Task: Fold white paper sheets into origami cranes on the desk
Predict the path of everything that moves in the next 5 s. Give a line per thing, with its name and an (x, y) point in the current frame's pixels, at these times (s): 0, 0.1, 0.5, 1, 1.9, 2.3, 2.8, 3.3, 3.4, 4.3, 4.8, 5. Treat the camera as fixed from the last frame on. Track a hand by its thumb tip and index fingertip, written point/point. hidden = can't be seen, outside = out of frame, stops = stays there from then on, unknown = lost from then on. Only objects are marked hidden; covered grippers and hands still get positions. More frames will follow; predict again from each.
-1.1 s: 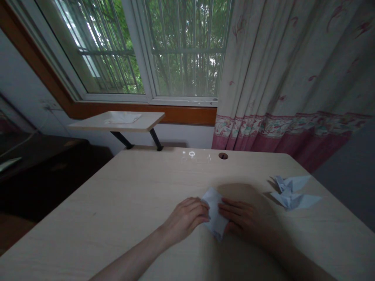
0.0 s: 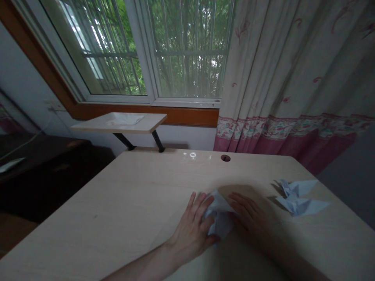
left hand: (216, 238)/(214, 220) (216, 238)/(215, 221) (216, 237)/(216, 210) (216, 237)/(213, 201) (214, 237)/(212, 197) (214, 238)/(211, 197) (214, 238)/(212, 196) (216, 236)/(209, 192) (216, 236)/(208, 195) (215, 235)/(208, 203) (215, 231)/(212, 203) (214, 227)/(211, 203)
right hand: (236, 213)/(227, 204) (236, 212)/(228, 206) (238, 216)/(228, 211) (237, 211)/(226, 206) (245, 206)/(238, 194) (240, 206)/(235, 204) (236, 210)/(229, 205) (233, 211)/(223, 203) stops

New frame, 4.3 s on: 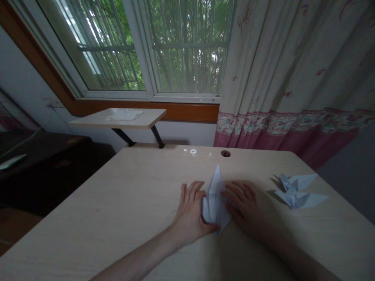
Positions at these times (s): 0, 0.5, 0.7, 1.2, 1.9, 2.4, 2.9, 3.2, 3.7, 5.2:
partly folded white paper: (216, 203) (216, 203) (216, 203) (217, 205) (217, 209) stops
left hand: (214, 228)/(207, 197) (214, 223)/(211, 198) (213, 220)/(211, 197) (213, 218)/(215, 200) (209, 211)/(213, 207) (205, 205)/(208, 199) (211, 210)/(217, 200) (214, 215)/(220, 202) (213, 217)/(218, 202) (222, 241)/(218, 201)
right hand: (233, 203)/(222, 195) (232, 203)/(222, 195) (232, 204)/(222, 195) (232, 204)/(222, 195) (232, 208)/(222, 200) (236, 207)/(226, 199) (227, 211)/(218, 204) (228, 212)/(217, 204) (226, 218)/(218, 204) (229, 211)/(218, 203)

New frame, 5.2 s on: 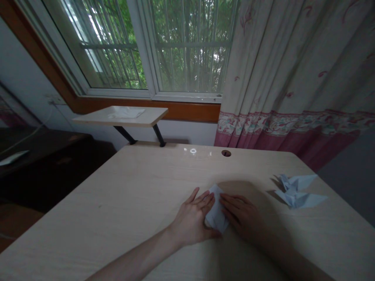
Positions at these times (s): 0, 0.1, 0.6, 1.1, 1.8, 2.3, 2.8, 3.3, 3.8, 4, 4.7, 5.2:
partly folded white paper: (217, 210) (217, 210) (217, 210) (217, 210) (217, 210) (216, 221) (217, 222) (217, 227) (222, 227) (222, 227) (217, 218) (214, 213)
left hand: (222, 238)/(218, 199) (221, 231)/(219, 200) (214, 214)/(218, 200) (213, 214)/(218, 200) (213, 216)/(217, 208) (214, 226)/(215, 215) (213, 225)/(216, 211) (208, 211)/(211, 197) (217, 237)/(220, 233) (218, 237)/(219, 234) (216, 234)/(217, 219) (208, 221)/(215, 220)
right hand: (228, 210)/(218, 202) (228, 210)/(218, 203) (224, 212)/(218, 207) (220, 224)/(218, 204) (224, 215)/(217, 204) (224, 227)/(219, 216) (226, 219)/(219, 215) (233, 207)/(225, 201) unknown

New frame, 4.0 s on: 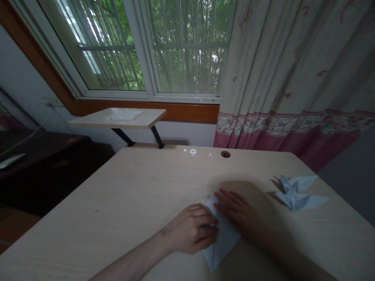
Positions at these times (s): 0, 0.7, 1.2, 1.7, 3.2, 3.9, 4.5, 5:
partly folded white paper: (222, 230) (217, 221) (213, 216) (214, 215) (213, 218) (213, 221) stops
left hand: (217, 241)/(219, 238) (216, 238)/(217, 222) (208, 224)/(214, 223) (212, 228)/(212, 224) (212, 219)/(210, 219) (212, 220)/(209, 215) (211, 222)/(210, 219) (210, 223)/(210, 221)
right hand: (233, 212)/(215, 207) (227, 216)/(218, 207) (227, 219)/(220, 211) (226, 225)/(219, 221) (224, 217)/(220, 218) (225, 214)/(220, 213) (229, 220)/(220, 217) (229, 220)/(222, 217)

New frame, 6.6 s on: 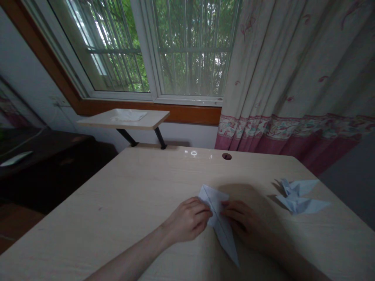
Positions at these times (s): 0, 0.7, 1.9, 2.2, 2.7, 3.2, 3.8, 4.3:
partly folded white paper: (218, 219) (216, 222) (215, 209) (216, 208) (218, 212) stops
left hand: (208, 220)/(214, 218) (209, 233)/(214, 220) (213, 230)/(214, 216) (211, 224)/(215, 217) (208, 221)/(213, 223) (212, 220)/(213, 223) (212, 218)/(214, 217) (215, 220)/(213, 217)
right hand: (231, 220)/(219, 215) (234, 222)/(222, 217) (231, 223)/(217, 211) (229, 221)/(218, 211) (227, 221)/(219, 218) (224, 217)/(223, 221) (225, 214)/(222, 215) (225, 213)/(223, 213)

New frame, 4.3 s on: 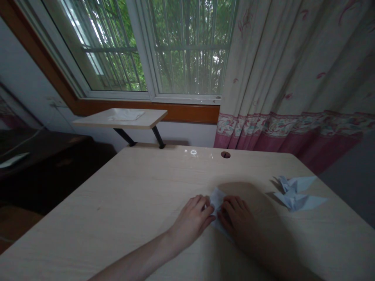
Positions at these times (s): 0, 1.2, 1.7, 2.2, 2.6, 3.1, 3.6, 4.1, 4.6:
partly folded white paper: (217, 212) (217, 213) (216, 213) (215, 213) (215, 213) (216, 211) (217, 210) (220, 208) (220, 204)
left hand: (214, 218)/(212, 215) (210, 224)/(212, 215) (208, 223)/(210, 218) (209, 223)/(210, 218) (209, 221)/(209, 219) (206, 219)/(211, 217) (206, 210)/(208, 208) (201, 204)/(206, 202) (201, 197)/(203, 199)
right hand: (224, 211)/(222, 211) (234, 217)/(219, 211) (232, 222)/(214, 215) (229, 222)/(214, 216) (228, 218)/(214, 215) (226, 218)/(215, 214) (227, 224)/(215, 209) (234, 217)/(227, 199) (241, 210)/(238, 194)

